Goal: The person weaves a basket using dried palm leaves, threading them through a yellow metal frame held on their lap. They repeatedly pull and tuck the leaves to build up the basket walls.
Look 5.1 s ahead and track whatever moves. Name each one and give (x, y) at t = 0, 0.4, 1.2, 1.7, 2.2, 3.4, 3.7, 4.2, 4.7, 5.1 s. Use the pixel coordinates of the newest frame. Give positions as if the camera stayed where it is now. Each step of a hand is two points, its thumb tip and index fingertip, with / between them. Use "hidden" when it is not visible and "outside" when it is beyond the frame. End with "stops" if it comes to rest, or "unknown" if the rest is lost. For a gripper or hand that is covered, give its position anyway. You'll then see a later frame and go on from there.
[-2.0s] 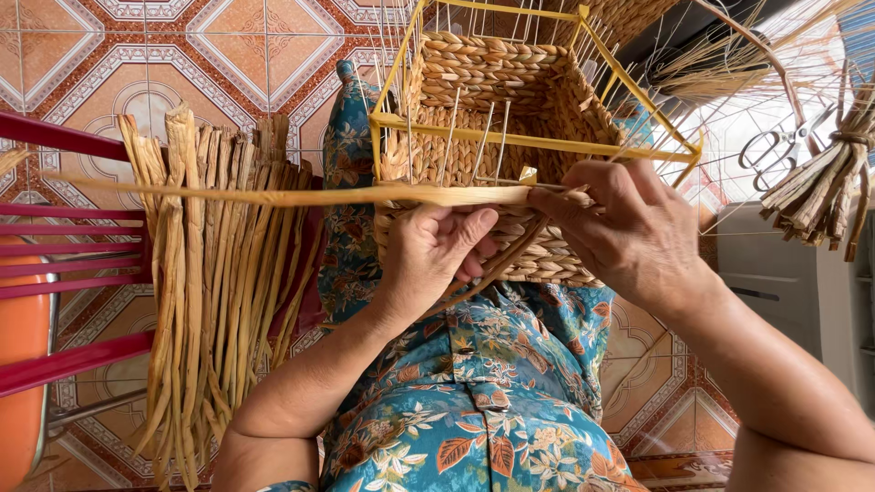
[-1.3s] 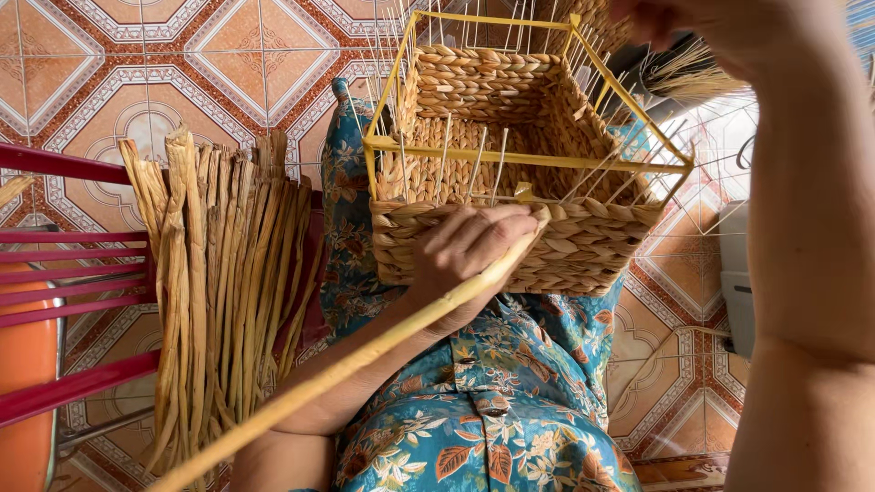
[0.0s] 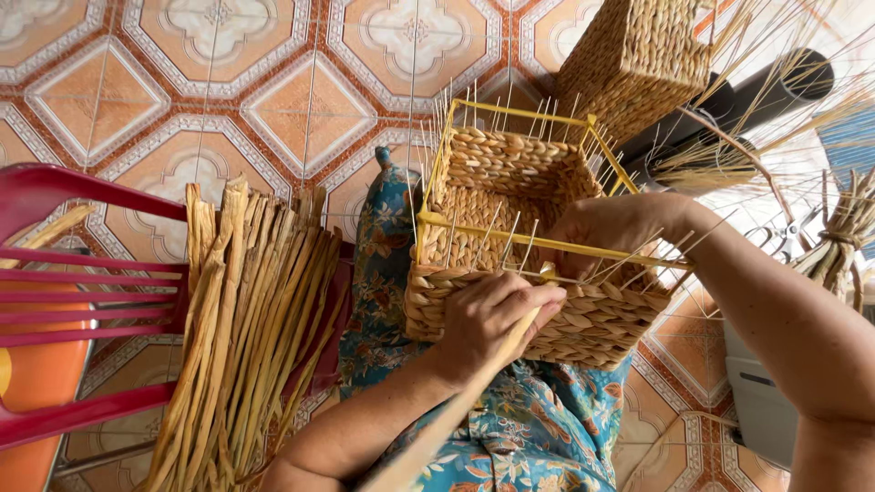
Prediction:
woven basket with yellow metal frame: (526, 243) (527, 250) (546, 233) (543, 233) (537, 234) (541, 236) (544, 236) (556, 237) (552, 240) (550, 241)
long pale dried palm leaf strip: (465, 399) (535, 327) (557, 216) (558, 222) (548, 240) (348, 353) (353, 324) (357, 285) (343, 271) (384, 220)
left hand: (557, 313)/(555, 296) (554, 316)/(551, 297) (520, 293)/(527, 277) (522, 294)/(516, 285) (516, 291)/(511, 285) (441, 364)/(436, 290) (476, 287)/(492, 285) (448, 273)/(473, 282) (454, 297)/(446, 306) (525, 296)/(513, 281)
right hand: (561, 273)/(541, 267) (561, 254)/(538, 254) (567, 209)/(550, 205) (572, 221)/(556, 216) (569, 216)/(553, 217) (702, 202)/(713, 176) (610, 279)/(646, 265) (648, 268)/(654, 258) (641, 252)/(641, 252) (597, 275)/(598, 264)

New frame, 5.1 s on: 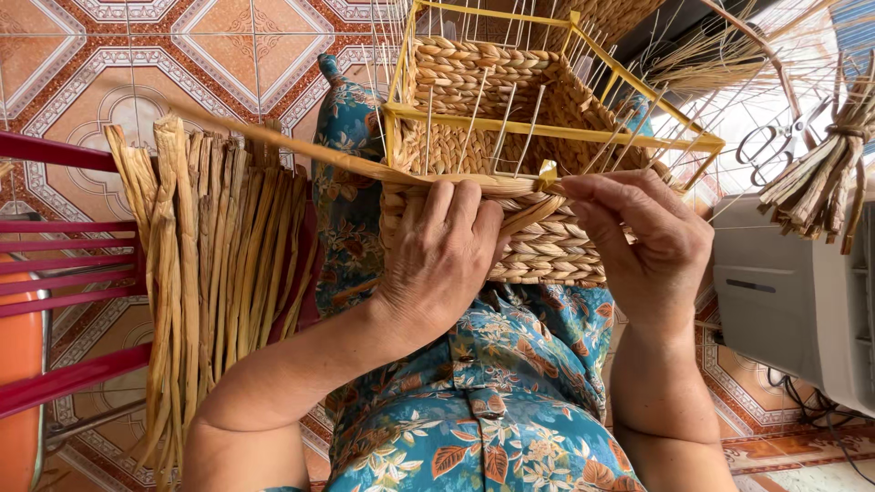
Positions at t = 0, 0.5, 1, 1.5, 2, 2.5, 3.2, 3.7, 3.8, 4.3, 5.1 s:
long pale dried palm leaf strip: (314, 153) (328, 176) (436, 61) (318, 165) (221, 184) (228, 190) (421, 175) (246, 220) (191, 176) (210, 161) (243, 281)
left hand: (496, 229)/(481, 213) (522, 277)/(474, 238) (536, 210)/(533, 203) (454, 207)/(463, 175) (435, 176)/(433, 160) (481, 169)/(474, 170) (404, 175)/(379, 170) (435, 183)/(429, 172) (422, 203)/(404, 190) (451, 171)/(436, 165) (416, 181)/(400, 150)
right hand: (575, 197)/(576, 184) (525, 170)/(532, 159) (535, 169)/(541, 158) (524, 167)/(526, 165) (481, 185)/(486, 164) (511, 163)/(516, 156) (494, 157)/(498, 158) (469, 195)/(468, 165) (459, 183)/(458, 156) (484, 157)/(489, 151) (471, 168)/(468, 155)

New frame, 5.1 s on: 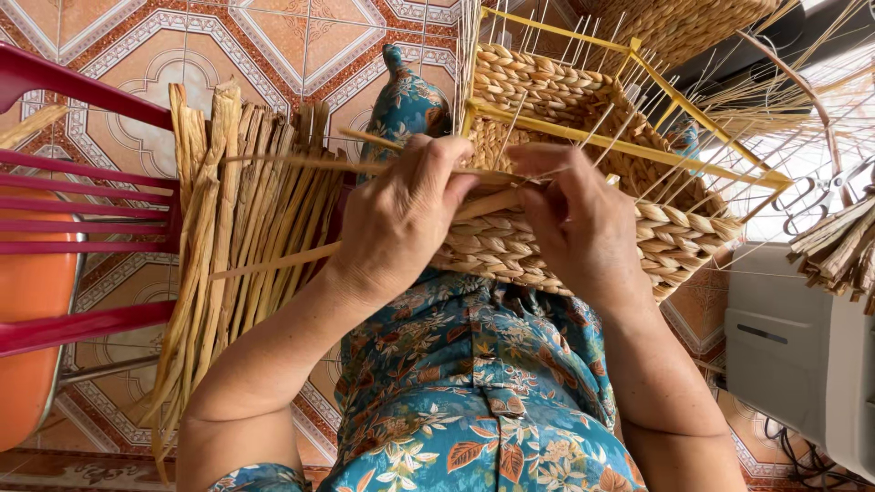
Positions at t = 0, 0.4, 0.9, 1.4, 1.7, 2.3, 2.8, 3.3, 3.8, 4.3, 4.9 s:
long pale dried palm leaf strip: (294, 258) (302, 244) (316, 72) (236, 118) (283, 175) (397, 126) (400, 232) (394, 265) (372, 276) (372, 276) (405, 229)
left hand: (469, 185)/(462, 152) (482, 198)/(512, 156) (501, 189)/(494, 152) (475, 189)/(461, 158) (414, 188)/(404, 167) (458, 211)/(431, 189) (441, 168)/(466, 149) (402, 141)/(412, 138) (351, 175)/(338, 156) (258, 159)/(238, 125) (441, 272)/(437, 161)
right hand: (529, 180)/(530, 167) (572, 169)/(580, 158) (504, 170)/(511, 162) (493, 175)/(493, 161) (491, 174)/(498, 172) (474, 176)/(484, 154) (465, 183)/(465, 158) (467, 196)/(467, 153) (477, 261)/(465, 240) (503, 256)/(494, 242) (474, 204)/(470, 180)

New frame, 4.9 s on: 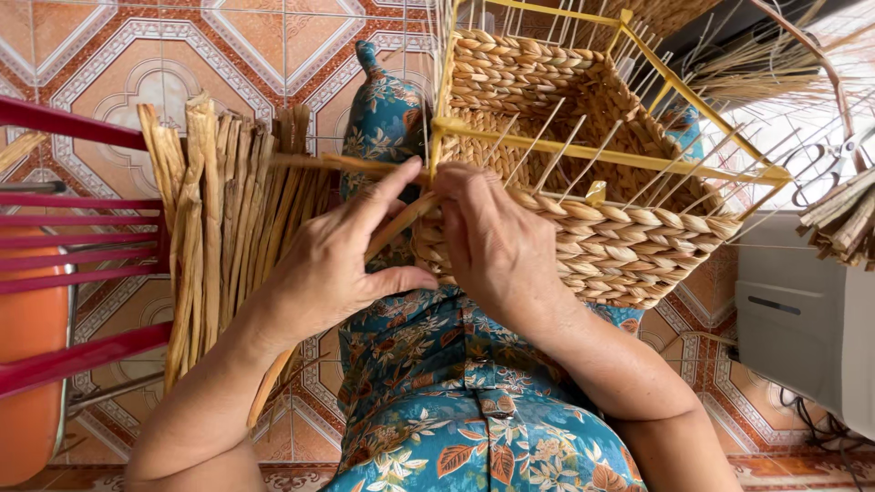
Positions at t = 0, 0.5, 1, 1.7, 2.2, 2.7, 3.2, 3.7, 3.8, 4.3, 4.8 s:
woven basket with yellow metal frame: (574, 164) (577, 167) (619, 163) (530, 145) (533, 157) (521, 138) (514, 139) (515, 136) (515, 135) (504, 137) (510, 142)
long pale dried palm leaf strip: (387, 232) (269, 312) (426, 183) (586, 219) (599, 221) (576, 170) (814, 112) (512, 164) (531, 164) (477, 173) (508, 168)
left hand: (429, 273)/(412, 161) (405, 204)/(398, 183) (454, 163)/(462, 154) (331, 88)/(344, 59) (391, 154)/(373, 119) (574, 184)/(579, 179) (708, 165)/(696, 167) (623, 159)/(621, 157) (641, 172)/(650, 155) (682, 156)/(672, 144) (687, 152)/(674, 156)
right hand: (456, 201)/(449, 177) (460, 212)/(451, 198) (498, 162)/(509, 168) (780, 184)/(800, 195) (706, 200)/(716, 181) (692, 161)/(700, 150) (709, 164)/(716, 156) (690, 157)/(696, 153) (693, 154)/(702, 145) (651, 159)/(660, 143) (683, 156)/(684, 148)

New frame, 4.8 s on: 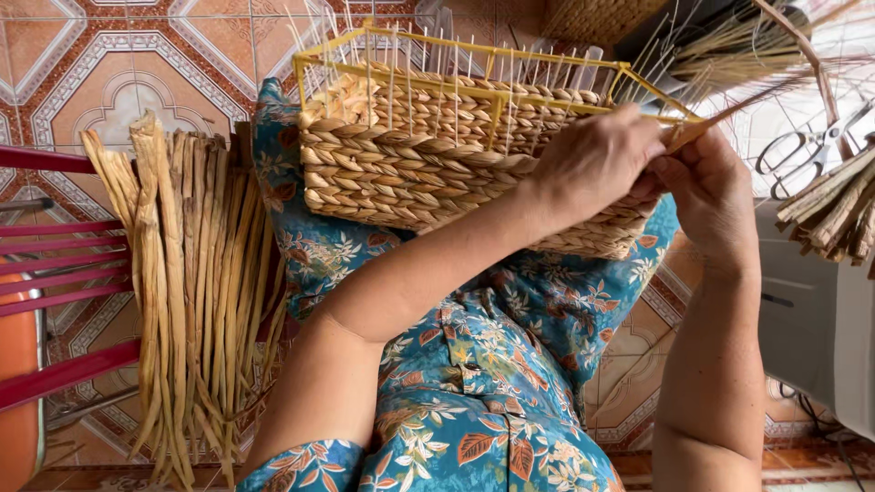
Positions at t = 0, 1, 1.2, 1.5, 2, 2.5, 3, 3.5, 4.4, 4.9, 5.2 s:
woven basket with yellow metal frame: (479, 150) (490, 149) (490, 149) (490, 149) (503, 154) (478, 142) stops
long pale dried palm leaf strip: (475, 178) (538, 166) (538, 166) (538, 166) (538, 166) (521, 163) (503, 159) (485, 156) hidden hidden hidden
long tan dried palm leaf strip: hidden hidden hidden (148, 211) (39, 105) (345, 202) (334, 188) (341, 213) (281, 306) (444, 213) (335, 99)
left hand: (660, 152)/(649, 156) (208, 193)/(200, 180) (116, 201)/(107, 199) (177, 211)/(147, 220) (72, 142)/(57, 118) (646, 161)/(644, 150) (625, 165)/(617, 155) (573, 193)/(606, 153) (611, 161)/(607, 153) (556, 171)/(576, 150) (566, 147)/(564, 136)
right hand: (658, 155)/(658, 148) (727, 175)/(727, 163) (742, 193)/(724, 185) (747, 199)/(725, 192) (716, 187)/(714, 182) (649, 155)/(659, 155) (638, 190)/(648, 188) (645, 134)/(655, 131) (615, 146)/(618, 141) (620, 135)/(627, 132) (588, 151)/(594, 138)

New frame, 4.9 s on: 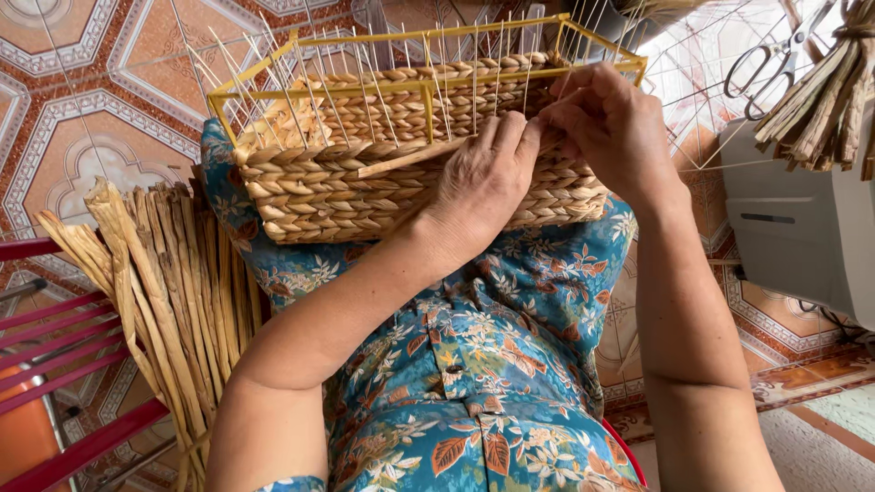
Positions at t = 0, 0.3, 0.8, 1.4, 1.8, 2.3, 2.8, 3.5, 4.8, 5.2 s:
woven basket with yellow metal frame: (424, 139) (425, 141) (427, 141) (432, 141) (432, 141) (431, 145) (435, 144) stops
long tan dried palm leaf strip: (403, 221) (258, 135) (516, 36) (253, 92) (287, 217) (286, 227) (305, 257) (242, 299) (289, 204) (286, 207)
left hand: (506, 154)/(521, 129) (506, 130)/(501, 119) (540, 110)/(535, 105) (470, 129)/(453, 86) (494, 159)/(452, 134) (495, 122)/(490, 116) (533, 126)/(519, 128) (471, 160)/(478, 124) (451, 126)/(439, 130) (462, 129)/(456, 137)
right hand: (560, 104)/(567, 100) (530, 129)/(532, 114) (557, 106)/(559, 97) (533, 115)/(534, 102) (532, 107)/(548, 101) (507, 132)/(511, 113) (534, 111)/(534, 107) (507, 118)/(514, 118) (491, 127)/(488, 123) (489, 126)/(485, 118)

